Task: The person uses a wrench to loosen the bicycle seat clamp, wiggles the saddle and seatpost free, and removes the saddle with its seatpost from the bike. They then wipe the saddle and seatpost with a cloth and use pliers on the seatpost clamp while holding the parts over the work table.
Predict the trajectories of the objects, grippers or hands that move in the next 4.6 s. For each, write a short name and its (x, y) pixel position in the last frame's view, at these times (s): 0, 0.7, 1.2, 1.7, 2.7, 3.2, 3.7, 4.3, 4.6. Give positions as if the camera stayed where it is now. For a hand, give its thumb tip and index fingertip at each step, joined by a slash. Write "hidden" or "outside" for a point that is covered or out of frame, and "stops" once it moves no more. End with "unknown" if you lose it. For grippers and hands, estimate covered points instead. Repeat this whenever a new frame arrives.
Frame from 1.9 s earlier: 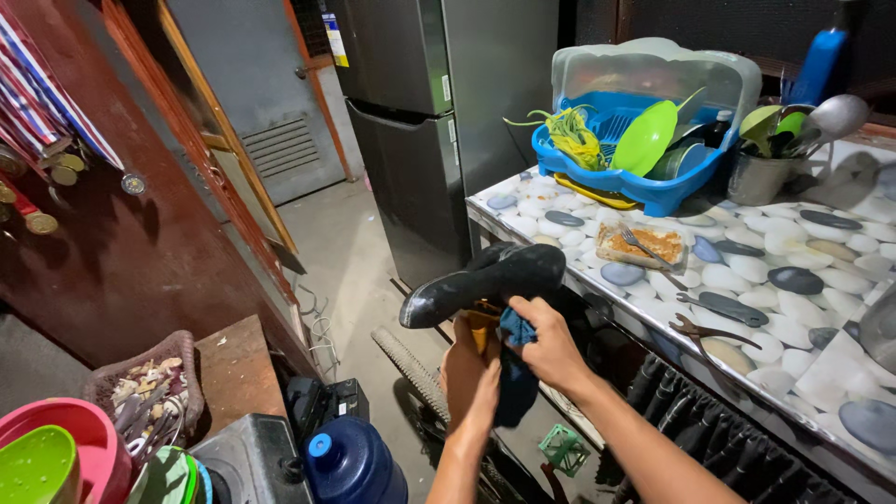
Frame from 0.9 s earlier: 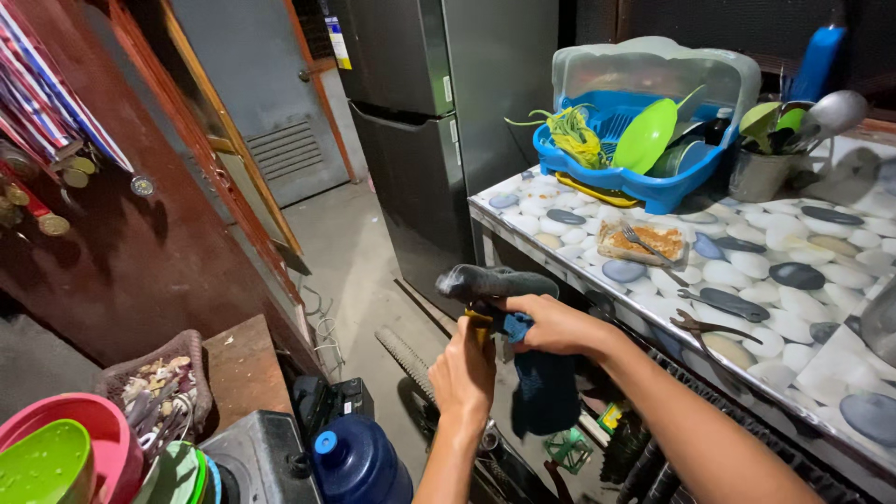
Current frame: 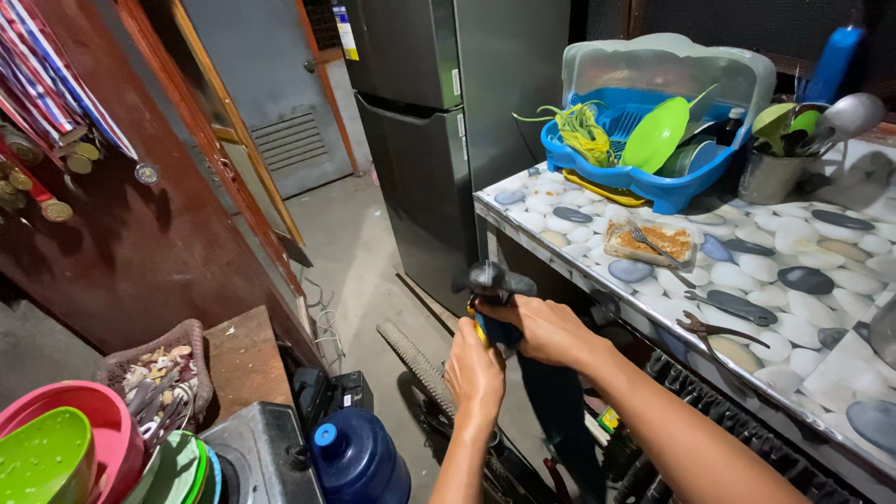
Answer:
black bicycle saddle with gold seatpost: (486, 291) (478, 300) (516, 283) (586, 278) (433, 312) (419, 314) (415, 311) stops
dark blue cloth: (556, 395) (561, 387) (735, 327) (781, 369) stops
rusty metal pliers: (708, 332) (708, 332) (701, 338) (697, 342) (518, 303) (453, 332) (450, 325) stops
left hand: (490, 345)/(471, 332) (489, 332)/(467, 325) (520, 303)/(513, 318) (579, 295)/(587, 307) (417, 330)/(448, 327) (402, 335)/(433, 334) (402, 327)/(432, 339) (400, 323)/(432, 333) (404, 320)/(434, 328)
right hand: (524, 343)/(476, 302) (538, 331)/(521, 312) (776, 277)/(779, 254) (715, 361)/(724, 346) (550, 296)/(523, 307) (468, 346)/(484, 341) (477, 345)/(478, 327) (474, 339)/(477, 336) (479, 338)/(482, 334)

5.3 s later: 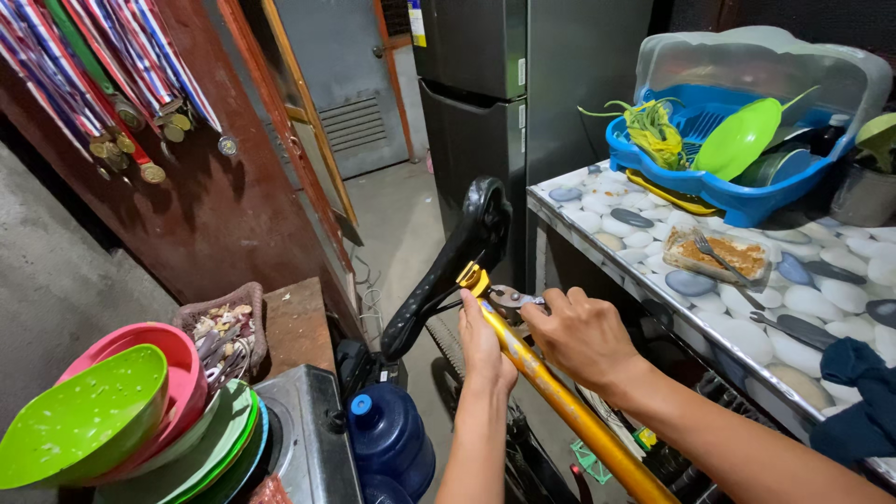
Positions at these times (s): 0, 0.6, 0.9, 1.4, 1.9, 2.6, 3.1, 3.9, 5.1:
black bicycle saddle with gold seatpost: (472, 277) (472, 282) (471, 283) (467, 290) (469, 288) (455, 281) (467, 279) (472, 286) (469, 296)
rusty metal pliers: (522, 301) (519, 308) (519, 310) (517, 310) (521, 312) (521, 299) (522, 288) (526, 273) (520, 310)
left hand: (460, 295)/(486, 293) (463, 300)/(487, 301) (463, 300)/(487, 301) (455, 302)/(490, 302) (451, 296)/(493, 314) (432, 296)/(476, 294) (450, 297)/(474, 289) (448, 292)/(481, 298) (444, 300)/(484, 306)
right hand: (539, 322)/(540, 317) (533, 334)/(545, 329) (527, 335)/(543, 331) (534, 333)/(543, 323) (521, 338)/(559, 339) (525, 322)/(547, 326) (521, 313)/(545, 319) (533, 299)/(551, 299) (530, 334)/(555, 333)

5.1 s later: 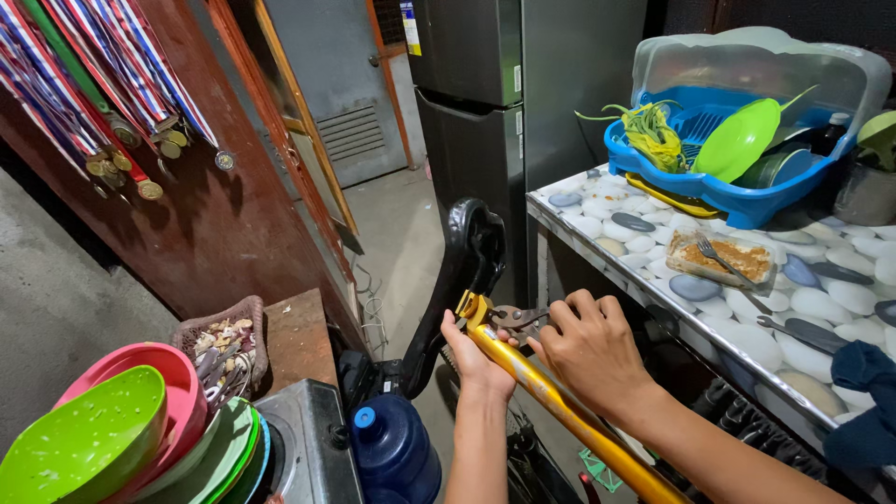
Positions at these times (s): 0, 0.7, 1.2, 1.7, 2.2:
left hand: (445, 311)/(486, 317) (450, 312)/(478, 310) (449, 317)/(476, 303) (449, 316)/(476, 305) (446, 309)/(471, 297)
right hand: (533, 345)/(558, 343) (542, 326)/(562, 323) (546, 327)/(561, 329) (555, 341)/(558, 334) (559, 337)/(548, 299)

